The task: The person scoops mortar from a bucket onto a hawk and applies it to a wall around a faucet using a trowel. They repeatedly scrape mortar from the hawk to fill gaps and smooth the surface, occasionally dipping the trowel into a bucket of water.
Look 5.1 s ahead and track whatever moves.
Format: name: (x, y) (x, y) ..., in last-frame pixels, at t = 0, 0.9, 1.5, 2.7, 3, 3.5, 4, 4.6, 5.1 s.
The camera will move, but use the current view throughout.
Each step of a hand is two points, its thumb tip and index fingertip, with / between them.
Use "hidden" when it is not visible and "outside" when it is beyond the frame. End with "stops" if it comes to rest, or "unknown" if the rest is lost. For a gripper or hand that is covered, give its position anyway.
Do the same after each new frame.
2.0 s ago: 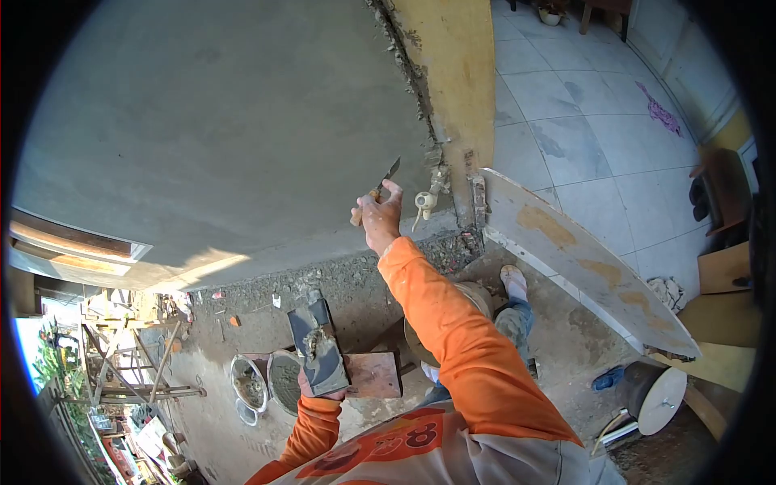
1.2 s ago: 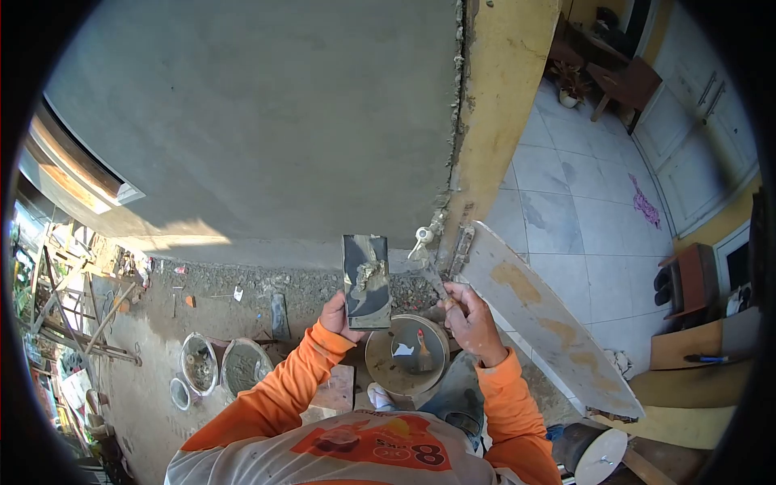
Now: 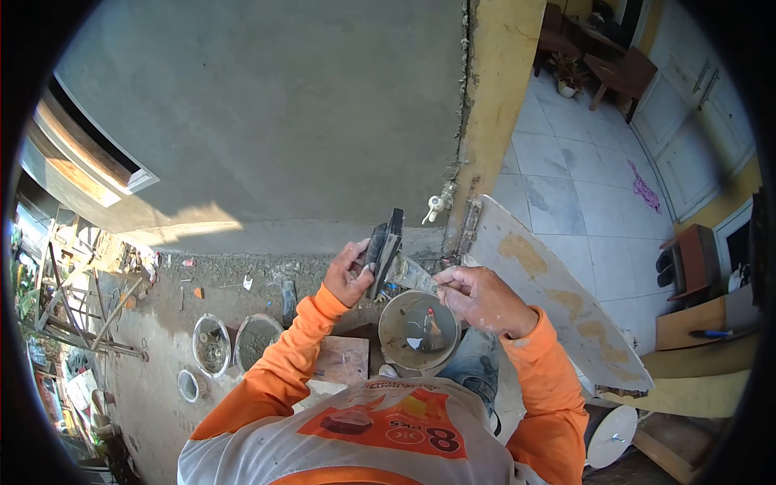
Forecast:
putty knife with wooden handle: (429, 286) (466, 173) (474, 174) (488, 179) (425, 248) (376, 296) (346, 341) (475, 163) (484, 136)
black rectangular mortar hawk: (387, 253) (391, 257) (393, 267) (370, 270) (361, 247) (332, 285) (292, 290) (347, 324) (398, 318)
left hand: (370, 265)/(370, 238) (382, 257)/(393, 257) (382, 265)/(392, 264) (356, 275)/(375, 267) (344, 256)/(364, 244) (314, 297)/(317, 268) (284, 307)/(286, 280) (335, 331)/(340, 314) (392, 326)/(392, 314)
right hand: (448, 287)/(441, 278) (461, 180)/(464, 175) (473, 181)/(473, 177) (493, 182)/(491, 175) (438, 255)/(432, 241) (390, 287)/(383, 285) (357, 338)/(352, 333) (486, 172)/(480, 151) (482, 142)/(484, 134)

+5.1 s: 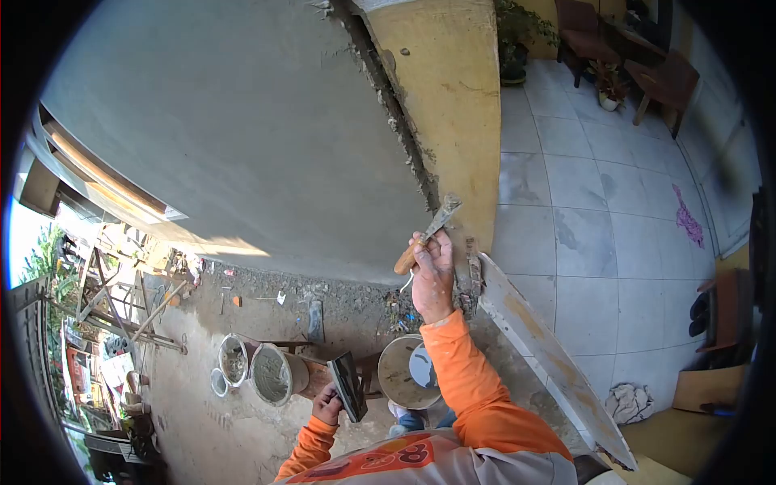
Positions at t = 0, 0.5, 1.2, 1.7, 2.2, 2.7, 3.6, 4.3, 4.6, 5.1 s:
putty knife with wooden handle: (427, 234) (427, 290) (447, 324) (428, 256) (415, 239) (459, 282) (441, 255) (435, 238) (439, 222) (414, 366)
black rectangular mortar hawk: (348, 387) (350, 410) (335, 422) (352, 399) (352, 396) (350, 393) (356, 396) (354, 400) (354, 399) (375, 363)
left hand: (340, 393)/(344, 382) (343, 416)/(347, 410) (329, 424)/(334, 419) (345, 403)/(350, 397) (347, 399)/(351, 394) (343, 398)/(348, 392) (348, 402)/(352, 395) (347, 406)/(351, 398) (347, 405)/(350, 398) (354, 368)/(379, 361)
right hand: (419, 245)/(431, 228) (430, 294)/(435, 281) (447, 329)/(458, 316) (425, 250)/(437, 253) (413, 234)/(431, 239) (459, 276)/(464, 270) (444, 241)/(439, 240) (438, 231)/(434, 230) (446, 224)/(437, 214) (419, 384)/(419, 363)

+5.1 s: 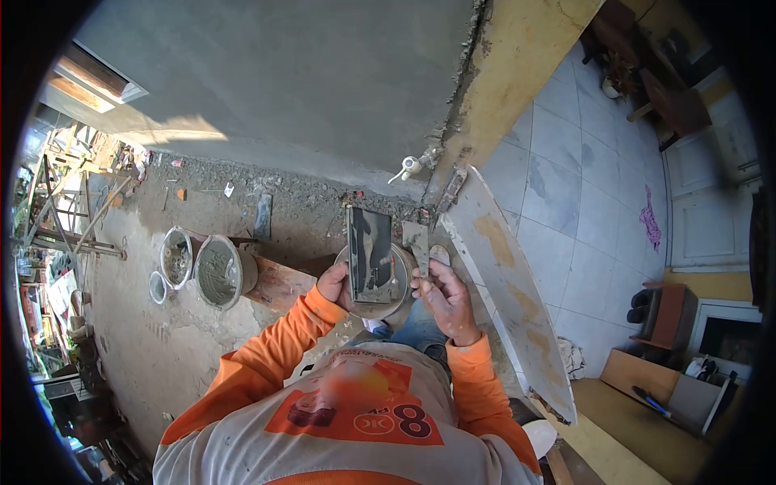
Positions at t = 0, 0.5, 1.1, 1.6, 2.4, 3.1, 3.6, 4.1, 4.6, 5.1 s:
putty knife with wooden handle: (421, 262) (425, 311) (381, 309) (447, 231) (412, 170) (426, 181) (419, 194) (417, 179) (410, 188) (416, 185)
black rectangular mortar hawk: (370, 255) (320, 254) (333, 281) (336, 296) (339, 311) (345, 311) (347, 313) (342, 314) (337, 316) (335, 320)
left hand: (347, 259)/(373, 253) (291, 260)/(320, 253) (308, 294)/(315, 262) (326, 301)/(333, 289) (334, 311)/(337, 309) (338, 314)/(343, 306) (340, 317)/(345, 309) (336, 318)/(339, 310) (331, 322)/(336, 313) (328, 324)/(332, 316)
right hand: (425, 284)/(426, 259) (430, 316)/(424, 295) (403, 315)/(387, 301) (451, 239)/(446, 228) (405, 167)/(416, 167) (419, 185)/(427, 180) (412, 199)/(419, 193) (407, 177)/(419, 178) (406, 185)/(417, 188) (404, 181)/(417, 184)

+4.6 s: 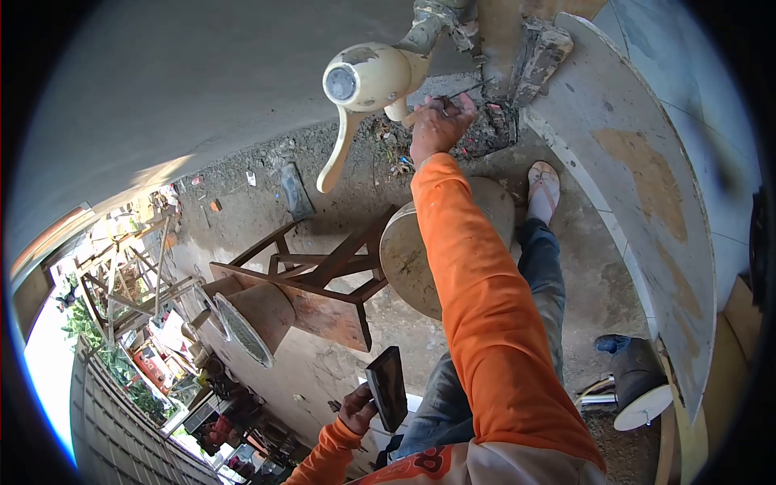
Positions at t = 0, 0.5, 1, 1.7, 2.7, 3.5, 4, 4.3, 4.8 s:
putty knife with wooden handle: (446, 101) (457, 91) (480, 112) (478, 94) (434, 405) (298, 456) (221, 386) (207, 346) (213, 330)
black rectangular mortar hawk: (387, 388) (385, 394) (383, 394) (399, 390) (285, 433) (281, 424) (251, 409) (288, 411) (317, 417)
left hand: (378, 402)/(384, 385) (375, 405)/(380, 388) (375, 407)/(379, 391) (389, 400)/(394, 384) (271, 441)/(286, 427) (274, 426)/(280, 421) (255, 416)/(251, 408) (291, 419)/(288, 410) (320, 423)/(316, 415)
right hand: (434, 98)/(461, 93) (426, 92)/(458, 87) (466, 117)/(484, 105) (476, 108)/(481, 94) (448, 410)/(424, 406) (300, 460)/(297, 451) (221, 392)/(224, 384) (207, 347)/(205, 341) (214, 332)/(213, 326)

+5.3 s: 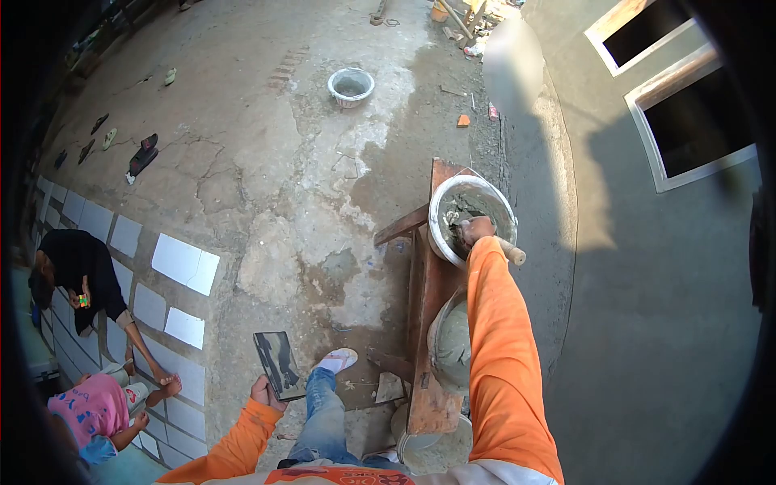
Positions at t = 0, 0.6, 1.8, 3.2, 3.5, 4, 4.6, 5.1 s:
putty knife with wooden handle: (461, 222) (470, 217) outside (508, 468) (515, 455) (519, 445) (506, 445) (507, 461)
black rectangular mortar hawk: (279, 365) (281, 350) (560, 483) (498, 484) (494, 473) (495, 467) (492, 465) (496, 473)
left hand: (266, 369)/(280, 362) (270, 355)/(285, 349) (558, 480)/(557, 481) (506, 482)/(495, 482) (497, 467)/(490, 472) (498, 461)/(491, 467) (499, 460)/(490, 464) (502, 468)/(492, 474)
right hand: (464, 220)/(468, 224) (472, 220)/(469, 222) outside (512, 469)/(511, 470) (518, 455)/(513, 457) (521, 441)/(518, 447) (512, 445)/(512, 446) (510, 461)/(508, 460)

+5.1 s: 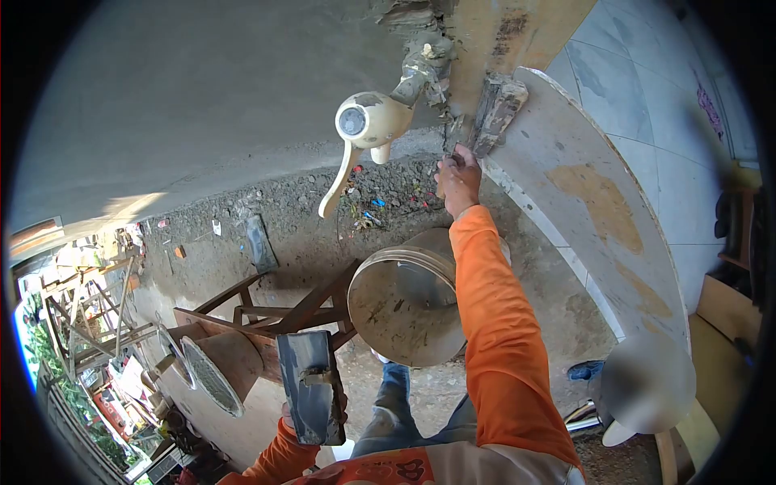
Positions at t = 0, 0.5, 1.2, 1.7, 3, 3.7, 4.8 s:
putty knife with wooden handle: (451, 155) (446, 148) (462, 207) (433, 292) (421, 150) (394, 144) (447, 177)
black rectangular mortar hawk: (310, 387) (307, 392) (320, 367) (341, 268) (313, 335) (298, 349) (311, 360)
left hand: (294, 380)/(326, 378) (291, 385)/(325, 379) (300, 366)/(333, 357) (315, 274)/(338, 250) (300, 351)/(319, 324) (287, 366)/(304, 342) (296, 372)/(317, 348)
right hand: (443, 154)/(454, 145) (436, 151)/(444, 139) (463, 215)/(470, 190) (449, 309)/(434, 296) (411, 147)/(430, 135) (370, 155)/(397, 145) (440, 174)/(453, 158)

